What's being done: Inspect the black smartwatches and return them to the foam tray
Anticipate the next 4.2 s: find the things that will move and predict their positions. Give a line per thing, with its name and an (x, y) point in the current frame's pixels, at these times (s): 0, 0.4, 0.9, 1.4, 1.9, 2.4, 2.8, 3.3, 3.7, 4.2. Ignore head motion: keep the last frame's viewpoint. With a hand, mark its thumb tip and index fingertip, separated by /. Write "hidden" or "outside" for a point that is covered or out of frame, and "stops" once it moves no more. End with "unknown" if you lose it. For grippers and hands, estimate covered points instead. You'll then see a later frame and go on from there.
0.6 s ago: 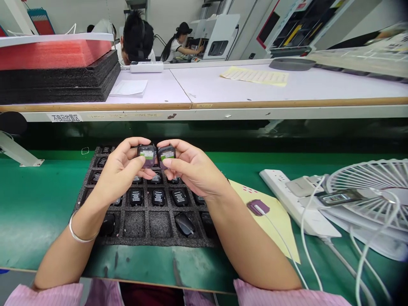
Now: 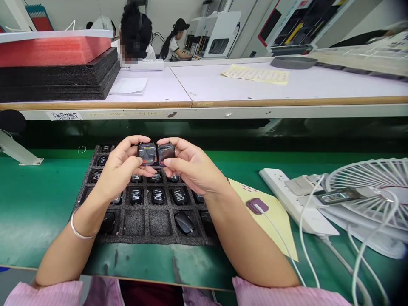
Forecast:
black smartwatch: (147, 153) (141, 157) (139, 166) (135, 166) (135, 169) (135, 170) (135, 171) (136, 170) (136, 171) (136, 174)
black smartwatch: (166, 154) (164, 155) (156, 165) (155, 167) (154, 169) (154, 169) (154, 170) stops
left hand: (145, 161)/(147, 142) (141, 165)/(141, 144) (142, 177)/(137, 152) (147, 174)/(134, 153) (144, 178)/(135, 156) (144, 179)/(135, 159) (145, 177)/(136, 159) (144, 180)/(136, 160) (145, 177)/(136, 160) (141, 177)/(136, 164)
right hand: (161, 164)/(158, 144) (162, 154)/(158, 144) (155, 175)/(151, 156) (153, 178)/(150, 156) (152, 179)/(149, 158) (152, 179)/(148, 160) (152, 178)/(149, 160) (156, 179)/(149, 160) (155, 180)/(149, 161) (152, 178)/(148, 163)

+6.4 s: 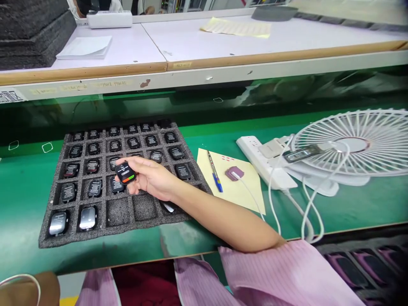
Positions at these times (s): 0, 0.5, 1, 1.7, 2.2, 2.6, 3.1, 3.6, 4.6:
black smartwatch: hidden hidden hidden (105, 170) (111, 171) (110, 174) (112, 179) (114, 190) (119, 214)
black smartwatch: (126, 173) (126, 174) (127, 172) (126, 168) (129, 168) (128, 170) (129, 174) (134, 184) hidden
black smartwatch: (168, 207) (168, 207) (168, 207) (168, 207) (168, 207) (168, 207) (168, 207) (168, 207) (180, 206)
right hand: (124, 162)/(116, 164) (125, 160)/(117, 165) (124, 167)/(119, 163) (127, 181)/(123, 158) (131, 176)/(125, 158) (128, 175)/(124, 160) (123, 170)/(124, 164) (135, 202)/(126, 172) (186, 199)/(193, 198)

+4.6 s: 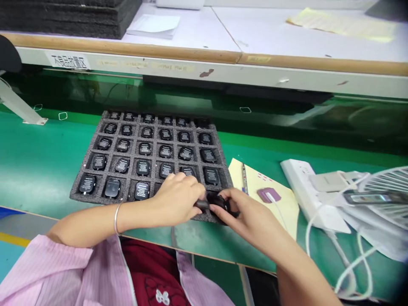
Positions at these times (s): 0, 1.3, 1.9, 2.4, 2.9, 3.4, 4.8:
black smartwatch: (201, 204) (144, 148) (144, 158) (145, 158) (145, 157) (146, 159) (150, 153)
black smartwatch: (218, 202) (167, 148) (166, 163) (168, 162) (170, 160) (170, 161) (171, 155)
left hand: (197, 208)/(196, 199) (152, 154)/(153, 135) (151, 163)/(152, 146) (153, 163)/(152, 146) (152, 163)/(151, 145) (154, 165)/(153, 146) (158, 149)/(151, 141)
right hand: (210, 200)/(217, 201) (174, 152)/(162, 140) (173, 166)/(161, 153) (175, 167)/(161, 153) (176, 163)/(164, 149) (177, 164)/(164, 151) (174, 151)/(167, 145)

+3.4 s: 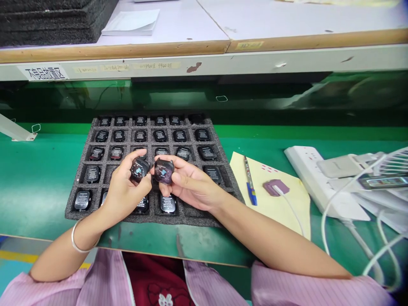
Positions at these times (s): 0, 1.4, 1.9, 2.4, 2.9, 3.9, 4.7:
black smartwatch: (164, 171) (166, 162) (167, 163) (168, 165) stops
left hand: (148, 175)/(146, 154) (150, 158)/(143, 147) (149, 160)/(144, 154) (150, 168)/(146, 156) (153, 174)/(146, 159) (148, 163)/(147, 160) (150, 169)/(147, 159)
right hand: (171, 176)/(157, 159) (168, 158)/(161, 151) (165, 172)/(162, 152) (162, 169)/(161, 154) (163, 174)/(160, 156) (164, 164)/(161, 156) (165, 173)/(162, 156)

